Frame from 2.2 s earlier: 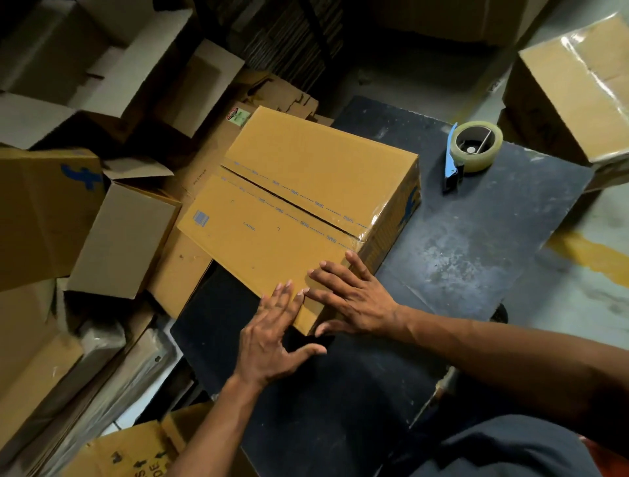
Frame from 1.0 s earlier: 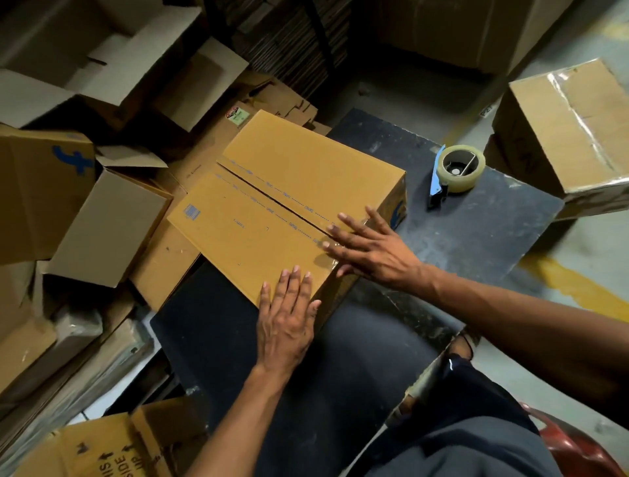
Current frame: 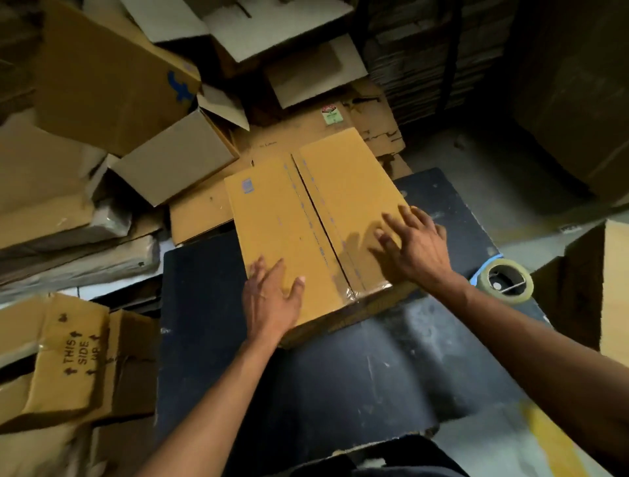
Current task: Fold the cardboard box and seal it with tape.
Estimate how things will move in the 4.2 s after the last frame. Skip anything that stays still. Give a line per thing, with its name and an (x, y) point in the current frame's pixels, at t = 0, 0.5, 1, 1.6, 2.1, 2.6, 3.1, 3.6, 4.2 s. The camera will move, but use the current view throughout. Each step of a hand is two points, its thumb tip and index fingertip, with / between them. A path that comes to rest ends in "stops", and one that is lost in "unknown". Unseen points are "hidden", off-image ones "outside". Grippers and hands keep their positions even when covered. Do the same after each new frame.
closed yellow-brown cardboard box: (322, 231) (301, 261) (271, 287) (298, 240) (307, 232) (323, 238) (328, 236) stops
blue tape dispenser with clear tape roll: (503, 281) (503, 281) (503, 281) (503, 281) (503, 281) (509, 284) (515, 303) (462, 325) (313, 333)
left hand: (300, 277)/(279, 259) (244, 254)/(236, 237) (352, 319)/(326, 292) (257, 292)/(275, 276) (319, 325)/(304, 299) (407, 290)/(381, 260) (429, 294)/(422, 280) (404, 300)/(443, 318) (246, 341)/(256, 344)
right hand: (379, 235)/(386, 214) (332, 300)/(348, 298) (370, 235)/(384, 258) (316, 297)/(341, 317) (387, 235)/(409, 224) (503, 271)/(489, 245) (508, 288)/(502, 279) (472, 345)/(460, 305) (332, 341)/(310, 292)

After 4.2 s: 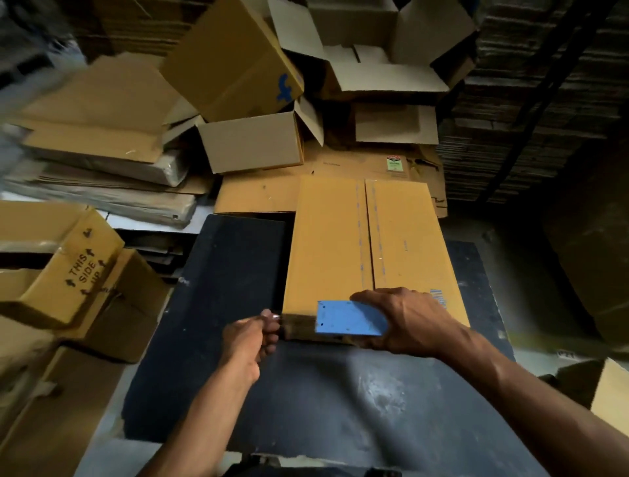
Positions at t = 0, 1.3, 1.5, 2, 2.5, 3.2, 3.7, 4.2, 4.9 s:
closed yellow-brown cardboard box: (371, 256) (371, 256) (371, 256) (368, 249) (367, 255) (368, 259) (367, 257) (370, 261) (385, 263)
blue tape dispenser with clear tape roll: (356, 321) (329, 314) (326, 313) (330, 313) (374, 319) (437, 326) (441, 328) (505, 329) (517, 343)
left hand: (271, 313)/(278, 319) (283, 313)/(277, 342) (273, 323)/(268, 337) (292, 319)/(305, 305) (286, 318)/(305, 308) (288, 328)/(304, 306) (416, 360)/(402, 311) (405, 356)/(396, 313) (423, 353)/(400, 315)
right hand: (357, 339)/(351, 291) (337, 312)/(313, 286) (336, 314)/(312, 287) (341, 314)/(317, 288) (379, 317)/(351, 290) (440, 328)/(412, 294) (444, 330)/(415, 299) (503, 337)/(472, 302) (523, 349)/(495, 317)

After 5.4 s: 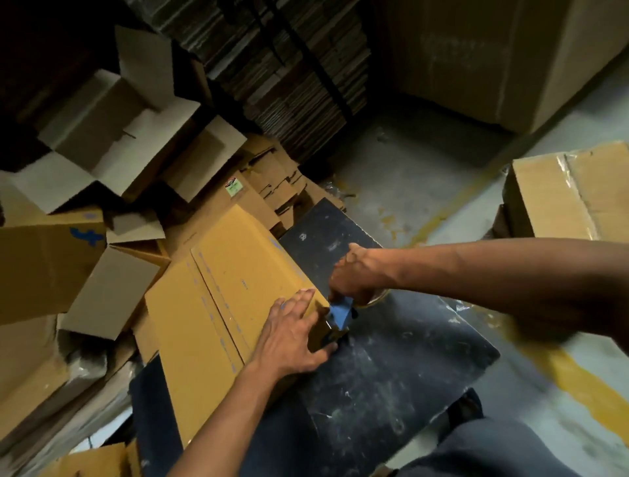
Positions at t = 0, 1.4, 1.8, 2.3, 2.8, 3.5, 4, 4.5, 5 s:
closed yellow-brown cardboard box: (234, 315) (251, 308) (231, 332) (225, 343) (227, 339) (227, 339) (222, 332) (221, 331) (220, 337)
blue tape dispenser with clear tape roll: (349, 308) (398, 289) stops
left hand: (334, 345)/(322, 306) (312, 303)/(316, 292) (309, 306)/(319, 289) (307, 312)/(319, 291) (307, 309)/(318, 289) (304, 305)/(312, 284) (242, 354)/(248, 329) (241, 352)/(249, 328) (220, 360)/(229, 341)
right hand: (352, 301)/(345, 298) (369, 288)/(355, 279) (332, 356)/(332, 309) (308, 381)/(314, 339) (317, 320)/(322, 307) (316, 314)/(320, 297) (299, 310)/(314, 269) (271, 339)/(292, 292) (245, 392)/(245, 344)

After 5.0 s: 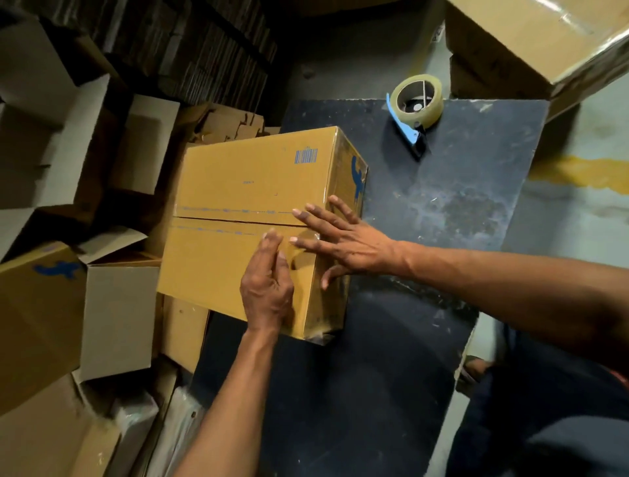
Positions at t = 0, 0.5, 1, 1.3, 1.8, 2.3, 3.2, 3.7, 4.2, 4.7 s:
closed yellow-brown cardboard box: (265, 231) (262, 231) (260, 231) (260, 231) (258, 233) (256, 235) (256, 229) (263, 234) (206, 103) outside
left hand: (279, 256)/(277, 234) (307, 339)/(285, 291) (318, 335)/(287, 290) (314, 327)/(287, 288) (313, 330)/(286, 291) (308, 321)/(286, 291) (200, 281)/(185, 312) (206, 279)/(206, 295) (96, 153)/(127, 169) outside
right hand: (321, 281)/(296, 230) (321, 316)/(293, 263) (329, 313)/(296, 279) (326, 334)/(295, 277) (312, 321)/(295, 277) (313, 310)/(296, 282) (229, 179)/(223, 150) (222, 161)/(238, 160) outside outside

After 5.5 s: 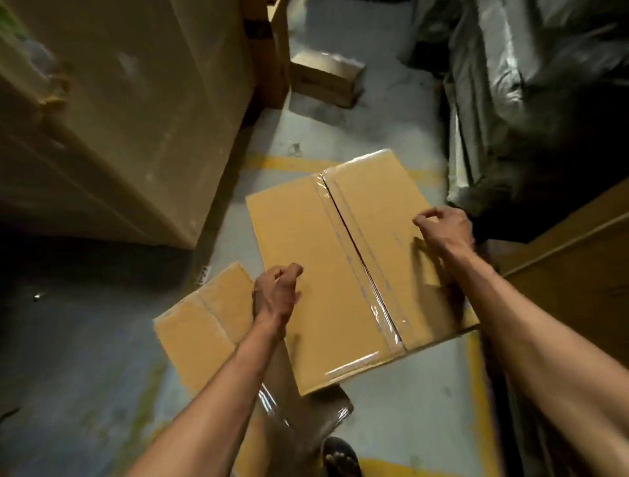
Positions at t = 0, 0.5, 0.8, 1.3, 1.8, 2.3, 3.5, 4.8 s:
closed yellow-brown cardboard box: (356, 266) (376, 290) (373, 324) (373, 324) (373, 324) hidden hidden hidden
left hand: (302, 268)/(304, 280) (347, 290)/(345, 299) (356, 322)/(349, 327) (359, 324)/(357, 325) unknown
right hand: (415, 219)/(415, 219) (404, 266)/(407, 268) (404, 312)/(404, 309) (399, 328)/(397, 326) outside unknown

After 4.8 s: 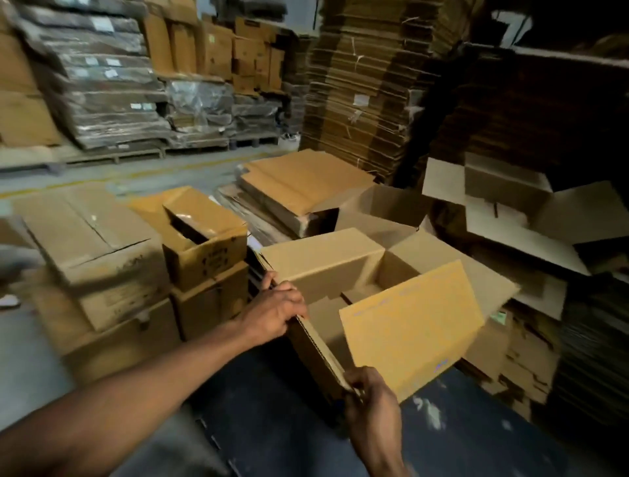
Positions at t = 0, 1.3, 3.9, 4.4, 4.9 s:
open yellow-brown cardboard box with blue logo: (383, 310) (363, 297) (372, 302) (359, 270) (363, 298)
left hand: (276, 334)/(303, 324) (332, 250)/(339, 233) (294, 253)/(301, 257) (338, 319)/(347, 310) (329, 342)/(332, 319)
right hand: (349, 403)/(346, 384) (362, 389)/(365, 372) (407, 347)/(407, 340) (389, 332)/(400, 355) (384, 352)/(411, 348)

